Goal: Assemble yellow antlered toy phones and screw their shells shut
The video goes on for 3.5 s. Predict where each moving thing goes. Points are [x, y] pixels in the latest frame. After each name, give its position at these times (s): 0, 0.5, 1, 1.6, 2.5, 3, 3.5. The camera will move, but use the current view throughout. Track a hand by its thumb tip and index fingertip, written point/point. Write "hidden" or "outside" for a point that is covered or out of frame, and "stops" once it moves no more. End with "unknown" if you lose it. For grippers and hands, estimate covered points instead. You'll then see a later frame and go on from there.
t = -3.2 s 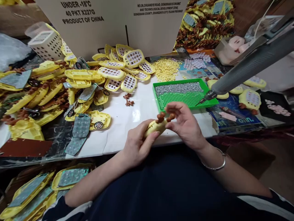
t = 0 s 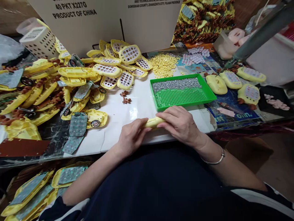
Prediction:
yellow antlered toy phone: [154, 123] [156, 120] [144, 114] [151, 119] [152, 120] [151, 121] [152, 123]
grey electric screwdriver: [260, 36] [260, 36] [254, 53] [228, 46] [217, 57] [219, 57] [220, 56]
left hand: [149, 127]/[150, 122] [153, 125]/[154, 121] [142, 111]/[145, 106] [155, 110]/[151, 109] stops
right hand: [156, 124]/[156, 116] [170, 122]/[170, 105] outside/[229, 43] [190, 66]/[188, 63] [236, 10]/[208, 48] unknown

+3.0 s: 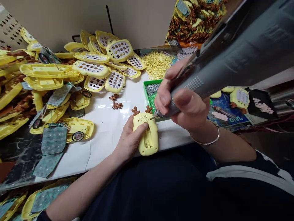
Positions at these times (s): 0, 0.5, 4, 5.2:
yellow antlered toy phone: [146, 133] [147, 134] [159, 157] [139, 119]
grey electric screwdriver: [242, 68] [245, 68] hidden [228, 76]
left hand: [149, 121]/[146, 115] [150, 122]/[146, 117] [167, 143]/[161, 141] [145, 121]/[139, 115]

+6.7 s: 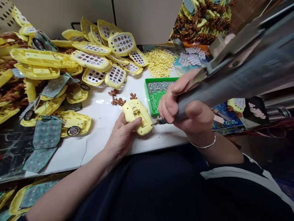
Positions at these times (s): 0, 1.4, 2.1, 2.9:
yellow antlered toy phone: [138, 117] [136, 114] [135, 112] [129, 137]
grey electric screwdriver: [230, 80] [218, 98] [212, 102] [274, 85]
left hand: [146, 116]/[138, 107] [144, 114]/[136, 105] [142, 115]/[132, 105] [132, 144]/[129, 131]

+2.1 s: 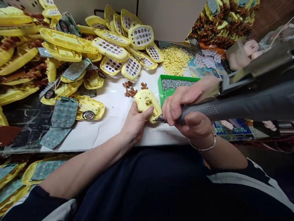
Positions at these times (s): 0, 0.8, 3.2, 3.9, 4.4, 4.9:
yellow antlered toy phone: [148, 106] [142, 123] [255, 88] stops
grey electric screwdriver: [234, 103] outside stops
yellow antlered back shell: [89, 109] [89, 109] [89, 109] [91, 110] [132, 117] [143, 130]
green keypad circuit board: [55, 137] [55, 137] [55, 137] [55, 137] [105, 129] [117, 135]
green keypad circuit board: [64, 114] [64, 114] hidden [37, 86] [78, 106] [78, 106]
small round speaker: hidden hidden hidden hidden [107, 114] [120, 111]
small round speaker: [89, 115] [89, 115] [89, 115] [89, 115] [102, 105] [102, 103]
left hand: [157, 109]/[147, 98] [145, 134]/[143, 122] [117, 61]/[127, 54] [55, 83]/[63, 79] [110, 136]/[106, 113] [119, 139]/[122, 126]

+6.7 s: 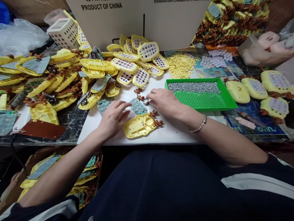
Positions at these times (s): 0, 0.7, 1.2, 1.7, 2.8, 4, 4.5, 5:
yellow antlered back shell: [140, 126] [140, 126] [140, 126] [140, 126] [147, 121] stops
green keypad circuit board: [138, 107] [134, 108] [127, 118] [131, 121] [161, 101] [159, 111] [155, 106] [155, 107]
small round speaker: [147, 102] [148, 101] [148, 114] [146, 119] [153, 118] hidden hidden hidden
left hand: [128, 109]/[132, 106] [132, 108]/[131, 106] [123, 124]/[124, 119] [127, 126]/[130, 123] [152, 120]/[148, 117] [150, 122]/[149, 125] stops
right hand: [151, 99]/[147, 102] [148, 100]/[148, 101] [149, 113]/[146, 113] [149, 116]/[151, 120] [157, 107]/[159, 110] [160, 114]/[157, 104] [159, 108]/[153, 96] [158, 109]/[152, 97]

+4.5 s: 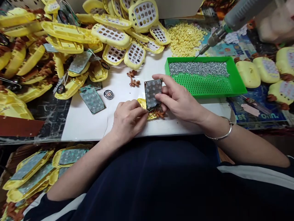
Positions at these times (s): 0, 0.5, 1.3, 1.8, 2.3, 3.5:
yellow antlered back shell: [146, 109] [146, 110] [147, 114] [147, 115] [147, 114] [138, 112]
green keypad circuit board: [153, 93] [154, 95] [145, 98] [145, 102] [144, 101] [139, 107]
left hand: [147, 112]/[146, 114] [148, 114]/[146, 113] [147, 113]/[149, 115] [147, 115]/[148, 116] [145, 117]/[147, 117] [133, 122]/[131, 96]
right hand: [158, 95]/[150, 80] [157, 97]/[150, 81] [149, 98]/[133, 83] [148, 100]/[131, 87] [148, 100]/[132, 91] [142, 104]/[141, 103]

